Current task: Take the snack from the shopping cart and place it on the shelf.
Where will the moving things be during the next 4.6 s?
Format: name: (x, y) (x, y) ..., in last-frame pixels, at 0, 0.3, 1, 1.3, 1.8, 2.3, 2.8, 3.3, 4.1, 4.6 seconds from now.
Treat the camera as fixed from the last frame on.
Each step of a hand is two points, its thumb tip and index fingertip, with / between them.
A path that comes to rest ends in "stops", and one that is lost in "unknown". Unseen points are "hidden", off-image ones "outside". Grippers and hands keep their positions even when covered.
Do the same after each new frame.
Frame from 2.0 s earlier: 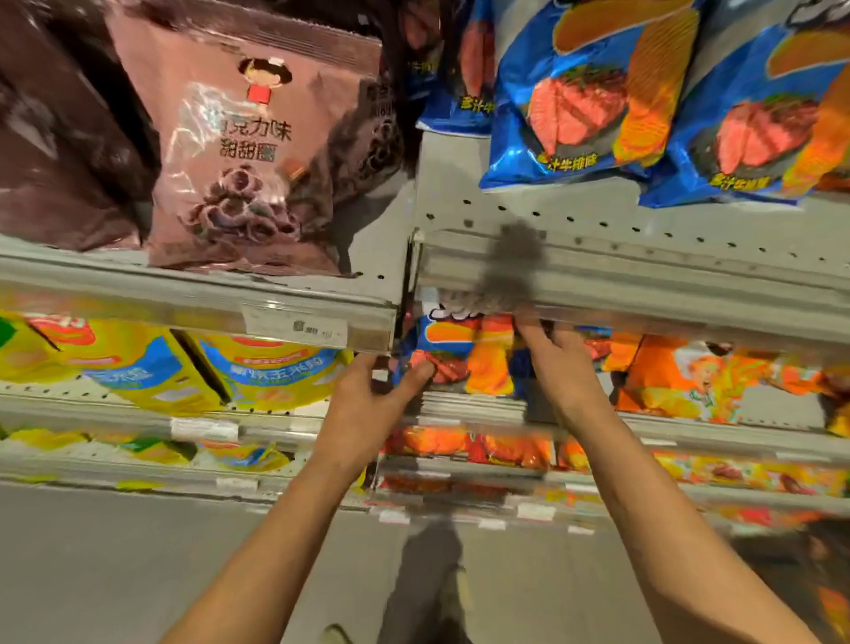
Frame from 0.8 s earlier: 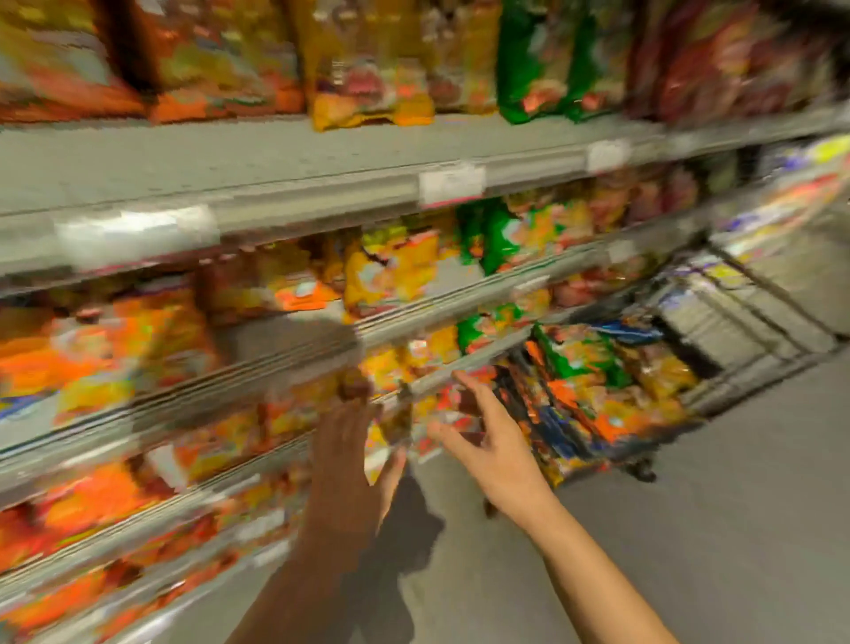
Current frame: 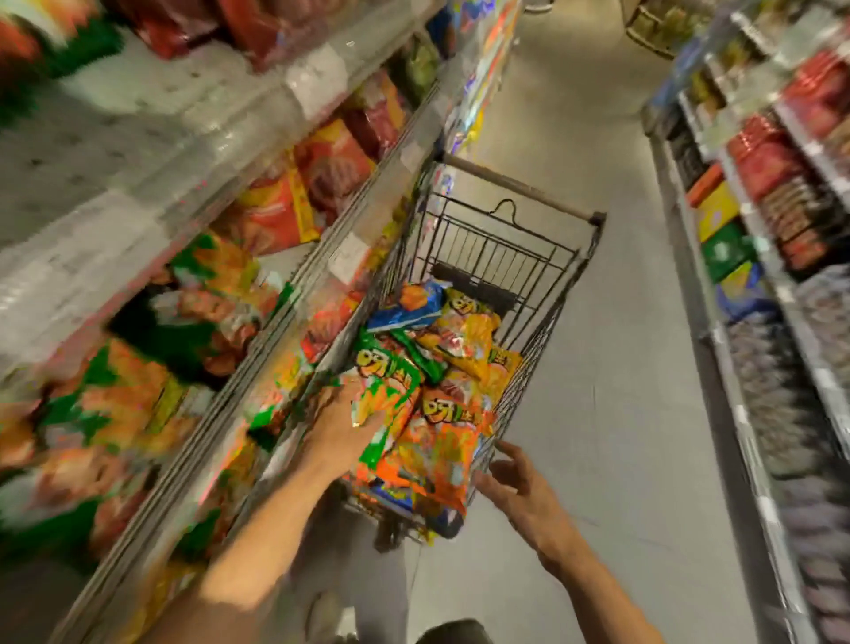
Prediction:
blue chip bag: (409, 307) (409, 307) (422, 307) (441, 295) (445, 337) (458, 563) outside outside hidden hidden
yellow potato snack bag: (462, 332) (462, 332) (467, 331) (482, 333) (531, 347) (557, 467) (590, 586) outside outside outside
left hand: (383, 410)/(366, 386) (406, 331)/(389, 315) (429, 307)/(390, 302) (448, 291)/(428, 296) (448, 355)/(394, 315) (456, 578)/(428, 542) outside outside unknown
right hand: (473, 473)/(486, 442) (485, 384)/(501, 370) (473, 320)/(478, 332) (484, 311)/(479, 319) (532, 338)/(535, 316) (570, 474)/(535, 411) (621, 627)/(564, 539) outside unknown

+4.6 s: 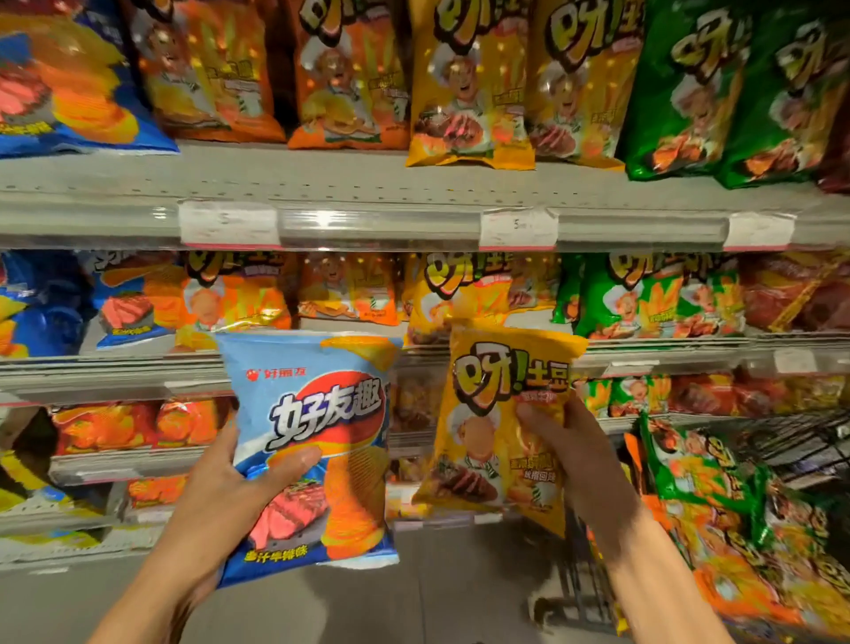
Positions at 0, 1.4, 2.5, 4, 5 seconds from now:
blue chip bag: (312, 451) (460, 360) (35, 402) (86, 306) (110, 306)
yellow potato snack bag: (502, 422) (532, 306) hidden hidden hidden
left hand: (328, 454)/(300, 403) (464, 365)/(437, 335) (39, 409)/(40, 379) (101, 289)/(92, 313) (138, 317)/(119, 265)
right hand: (524, 402)/(533, 378) (550, 289)/(559, 265) (205, 376)/(186, 357) (208, 331)/(208, 309) (214, 315)/(254, 322)

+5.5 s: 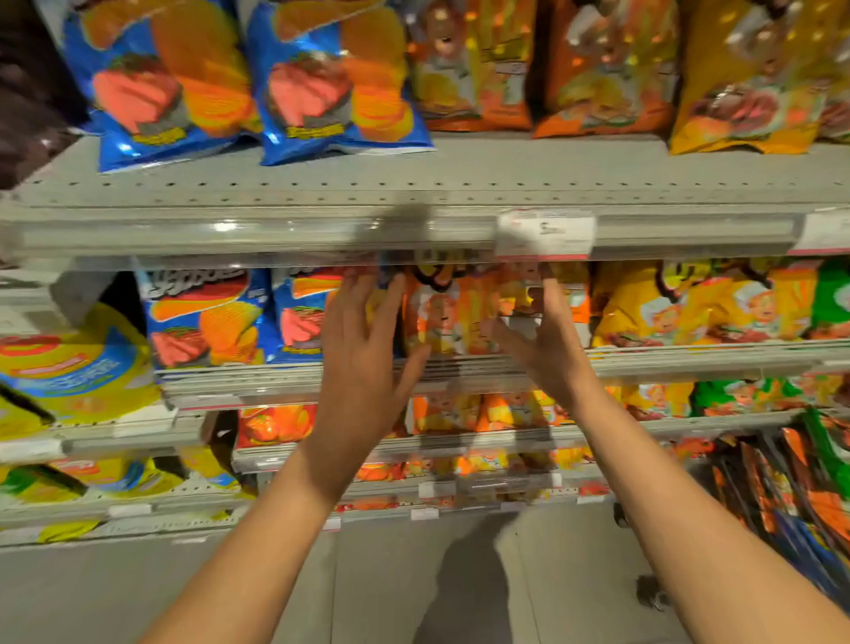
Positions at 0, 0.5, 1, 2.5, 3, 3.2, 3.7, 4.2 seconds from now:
green potato snack bag: hidden outside outside outside outside outside (693, 450) (709, 444)
left hand: (424, 345)/(395, 286) (845, 496)/(825, 455) outside outside outside outside (724, 484)/(690, 424) (769, 471)/(701, 407)
right hand: (483, 324)/(509, 287) outside outside outside outside outside outside outside

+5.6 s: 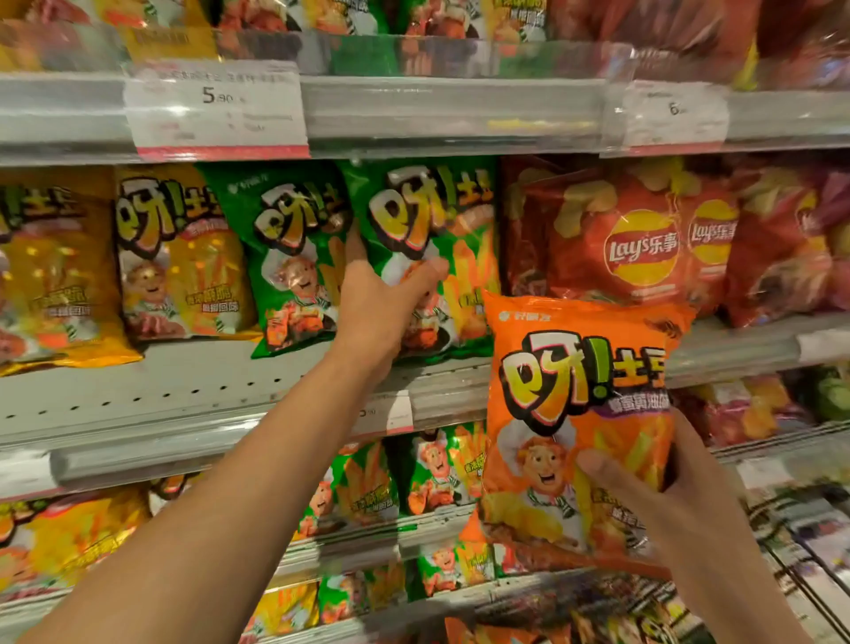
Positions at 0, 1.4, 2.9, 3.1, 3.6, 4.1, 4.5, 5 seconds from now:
green potato snack bag: (428, 255) hidden hidden hidden (317, 318) stops
orange potato snack bag: (578, 432) outside outside outside outside stops
left hand: (442, 265)/(405, 256) outside outside outside outside outside outside/(516, 634) outside
right hand: (574, 458)/(614, 409) outside outside outside outside outside outside outside

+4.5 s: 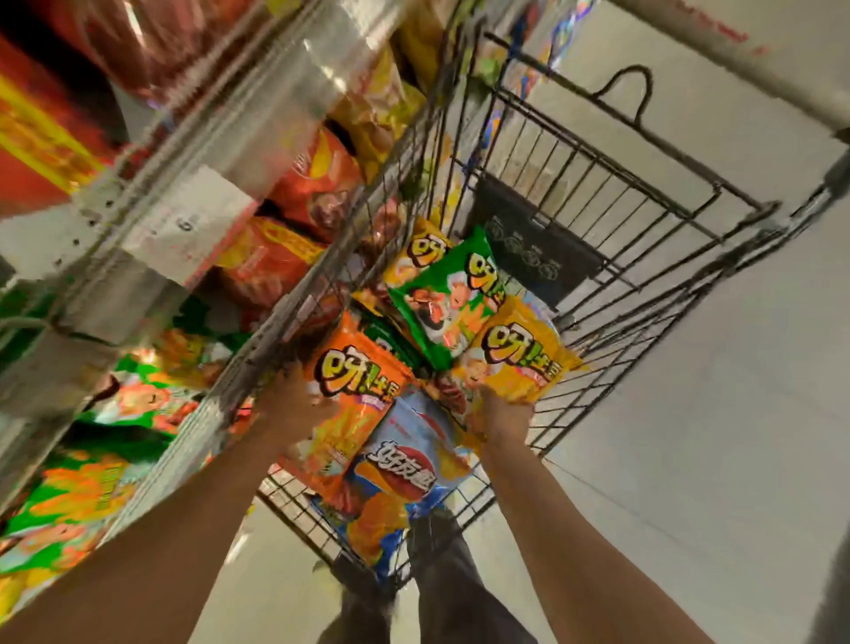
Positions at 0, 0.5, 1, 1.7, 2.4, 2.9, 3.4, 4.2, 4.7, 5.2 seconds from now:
orange potato snack bag: (343, 398) (319, 451) outside outside hidden hidden hidden hidden hidden hidden
yellow potato snack bag: (507, 365) (489, 363) (346, 576) outside hidden hidden hidden hidden hidden hidden
left hand: (342, 409)/(311, 361) (321, 455)/(295, 412) outside outside unknown
right hand: (478, 386)/(512, 398) (467, 382)/(479, 375) outside/(352, 582) outside unknown

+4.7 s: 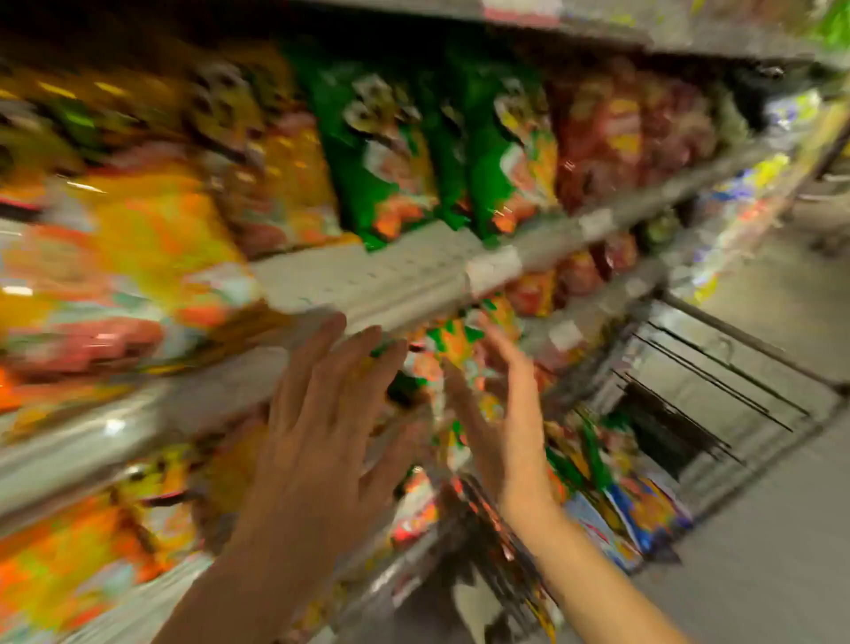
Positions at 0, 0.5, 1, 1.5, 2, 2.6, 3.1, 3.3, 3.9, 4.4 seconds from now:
orange potato snack bag: (527, 484) (527, 484) (536, 484) (554, 445) (566, 551) hidden hidden hidden hidden hidden
blue chip bag: (598, 528) (598, 528) (571, 540) (612, 486) (653, 532) outside outside outside hidden hidden
left hand: (415, 417)/(397, 348) (547, 482)/(533, 458) (537, 497)/(518, 472) (560, 458)/(544, 447) (549, 563)/(526, 517) unknown
right hand: (455, 374)/(481, 328) (590, 522)/(602, 519) (572, 529)/(575, 549) (625, 477)/(626, 479) (678, 526)/(668, 486) outside/(125, 539) outside outside unknown

